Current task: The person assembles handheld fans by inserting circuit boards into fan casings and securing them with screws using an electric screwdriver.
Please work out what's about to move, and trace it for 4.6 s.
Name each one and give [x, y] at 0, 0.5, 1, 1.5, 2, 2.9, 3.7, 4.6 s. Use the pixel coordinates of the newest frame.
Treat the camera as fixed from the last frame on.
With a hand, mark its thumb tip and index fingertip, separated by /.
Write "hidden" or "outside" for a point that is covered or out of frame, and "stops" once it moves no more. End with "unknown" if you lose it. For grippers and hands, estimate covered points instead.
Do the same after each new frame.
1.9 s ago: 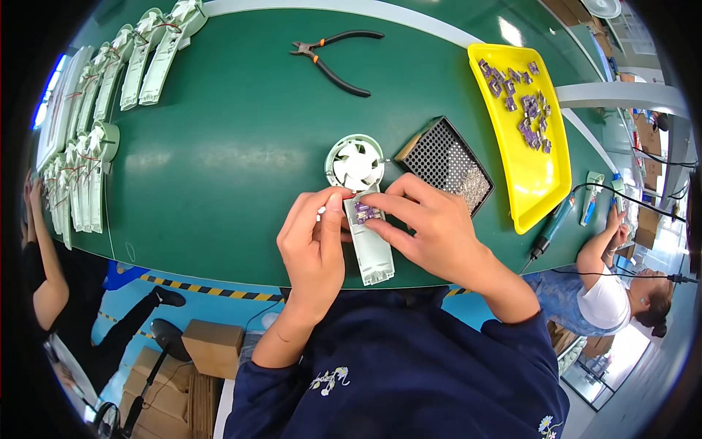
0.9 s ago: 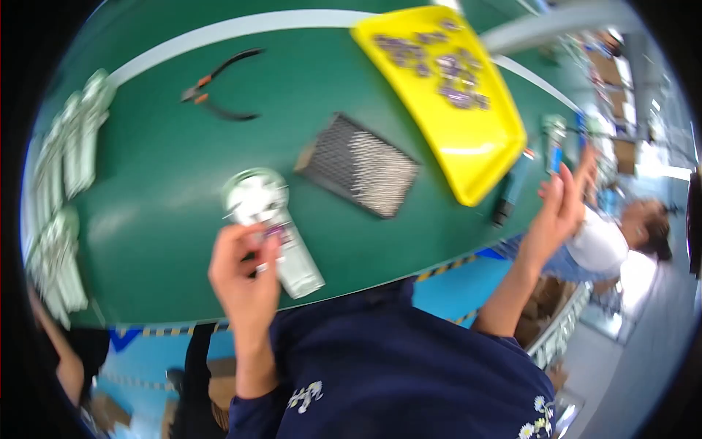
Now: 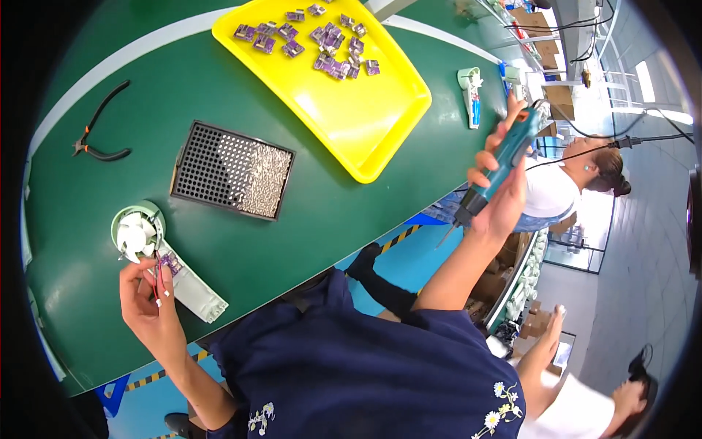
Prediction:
pale green fan casing with purple circuit board: [165, 261] [180, 244] [179, 243] [181, 239] [185, 245] [182, 247] [187, 245] [186, 238]
teal electric screwdriver: [499, 165] [134, 359] [103, 391] [118, 399] [161, 409] [451, 141] [443, 147] [443, 147]
left hand: [167, 269]/[154, 261] [182, 252]/[170, 247] [184, 247]/[170, 243] [186, 247]/[173, 242] [191, 253]/[178, 245] [188, 259]/[169, 235] [163, 251]/[165, 246] [191, 260]/[179, 245]
right hand: [526, 160]/[506, 128] [382, 425]/[284, 329] outside/[120, 436] [300, 422]/[234, 419] [315, 400]/[372, 319] [437, 132]/[448, 127] [454, 149]/[467, 140] [205, 263]/[185, 234]

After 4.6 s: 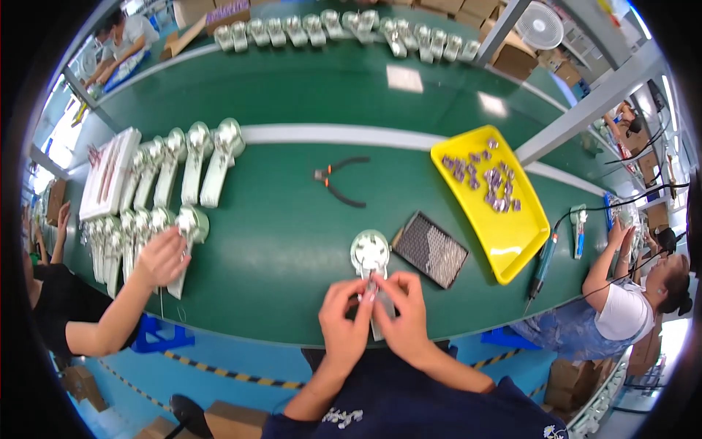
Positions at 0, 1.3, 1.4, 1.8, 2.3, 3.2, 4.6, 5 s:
pale green fan casing with purple circuit board: [373, 279] [363, 255] [360, 257] [356, 243] [425, 113] [427, 33] [424, 37] hidden
left hand: [370, 294]/[365, 281] [369, 276]/[354, 261] [364, 275]/[349, 261] [363, 264]/[347, 249] [422, 197]/[402, 169] [397, 210]/[396, 205] [397, 204]/[395, 199] [402, 191]/[400, 183]
right hand: [376, 301]/[376, 276] [382, 263]/[379, 255] [381, 263]/[377, 256] [373, 258]/[371, 252] [443, 125]/[438, 126] [431, 33]/[430, 35] [427, 27]/[427, 31] [385, 49]/[376, 55]

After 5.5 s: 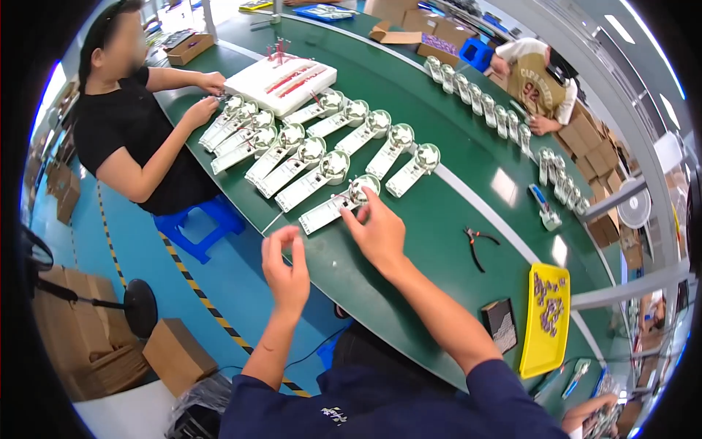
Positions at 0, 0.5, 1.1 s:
pale green fan casing: [341, 204] [345, 205] [449, 305]
left hand: [300, 242]/[296, 232] [333, 226]/[331, 199] [438, 327]/[438, 299]
right hand: [345, 214]/[363, 190] [356, 208]/[359, 204] [456, 308]/[460, 302]

